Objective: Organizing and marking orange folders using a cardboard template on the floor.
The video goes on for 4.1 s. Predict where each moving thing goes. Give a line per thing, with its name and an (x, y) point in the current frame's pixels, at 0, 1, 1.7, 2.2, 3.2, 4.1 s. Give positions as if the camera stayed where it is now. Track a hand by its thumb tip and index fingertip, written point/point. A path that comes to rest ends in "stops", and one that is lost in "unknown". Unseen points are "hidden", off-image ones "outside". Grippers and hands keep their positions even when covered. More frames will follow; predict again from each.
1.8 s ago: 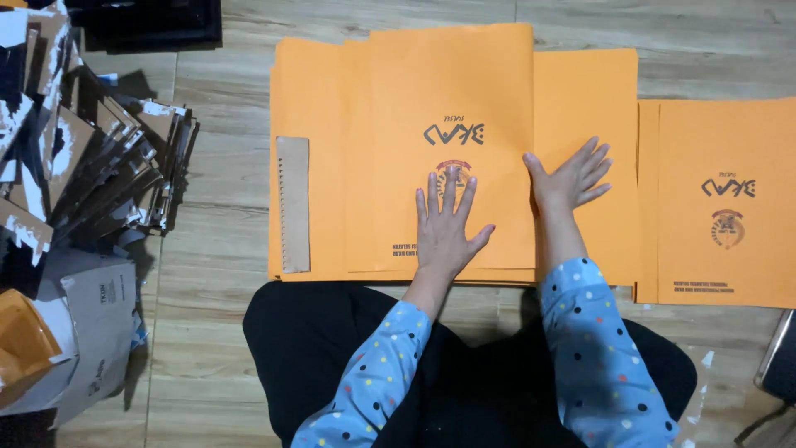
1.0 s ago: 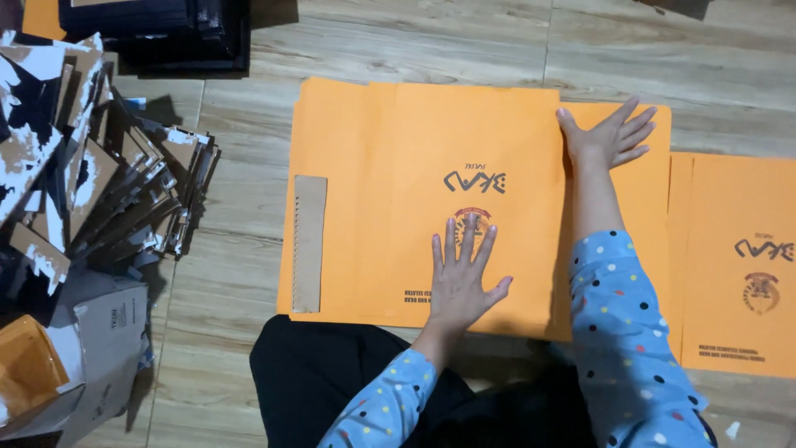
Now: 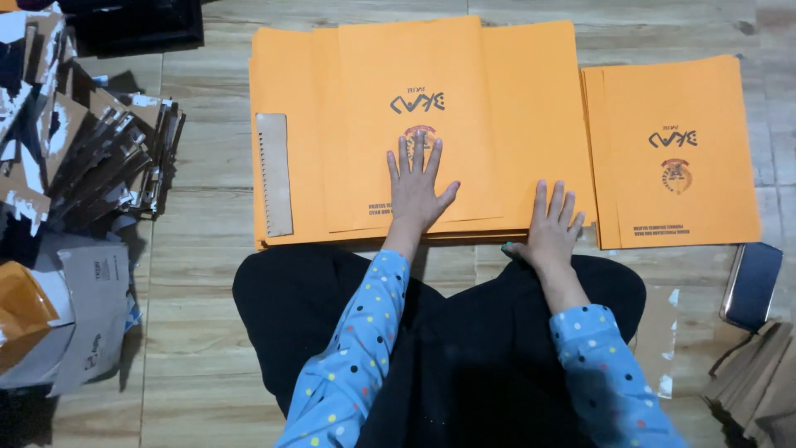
left hand: (459, 183)/(439, 141) (462, 308)/(463, 302) (392, 246)/(377, 208) (412, 273)/(405, 229) (416, 277)/(412, 234) (449, 214)/(449, 181)
right hand: (500, 242)/(542, 182) (544, 230)/(541, 198) (500, 219)/(499, 195) (499, 217)/(498, 194) (506, 201)/(511, 193) (456, 208)/(468, 208)

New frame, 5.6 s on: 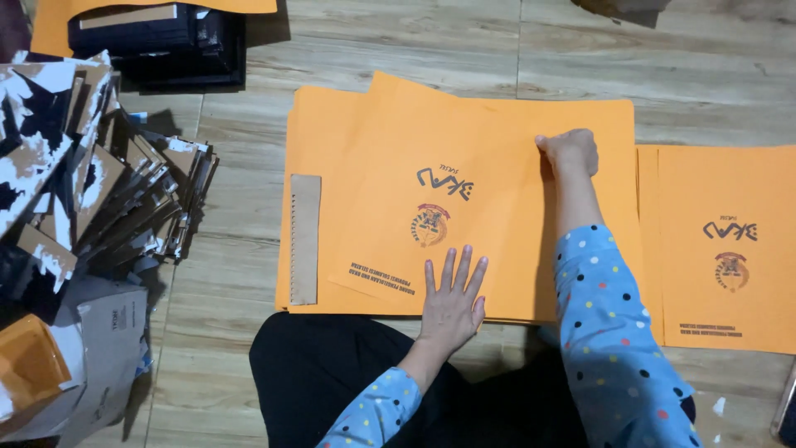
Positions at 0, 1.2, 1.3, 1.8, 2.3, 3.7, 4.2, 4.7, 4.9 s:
orange printed folder: (438, 202) (496, 207) (496, 206) (476, 212) (511, 179) (549, 164) (502, 183) (471, 225) (470, 224)
left hand: (481, 297)/(486, 259) (384, 314)/(395, 317) (394, 314)/(402, 327) (414, 314)/(421, 319) (406, 312)/(412, 313) (367, 300)/(393, 289) (374, 296)/(390, 284) (391, 306)/(400, 322) (413, 319)/(401, 335)
right hand: (535, 142)/(561, 148) (597, 280)/(601, 273) (597, 284)/(602, 277) (561, 289)/(563, 283) (574, 282)/(574, 272) (586, 281)/(587, 270) (571, 289)/(571, 279) (558, 293)/(561, 286) (557, 294)/(560, 286)

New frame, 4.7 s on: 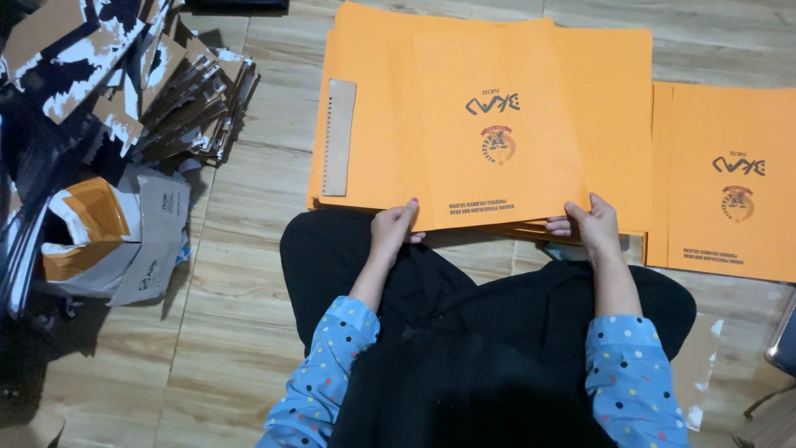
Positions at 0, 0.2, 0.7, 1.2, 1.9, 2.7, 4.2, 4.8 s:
orange printed folder: (490, 123) (489, 121) (489, 122) (488, 123) (487, 123) (496, 120) (501, 129) (569, 119)
left hand: (411, 201)/(418, 220) (430, 216)/(418, 230) (417, 210)/(411, 218) (419, 211)/(412, 211) (417, 211)/(409, 204) (406, 207)/(394, 203) (442, 230)/(443, 236) (447, 244)/(452, 246)
right hand: (567, 202)/(570, 197) (566, 203)/(569, 197) (550, 216)/(559, 209) (560, 211)/(564, 208) (563, 219)/(573, 206) (576, 214)/(583, 206) (501, 223)/(498, 232) (609, 207)/(618, 205)

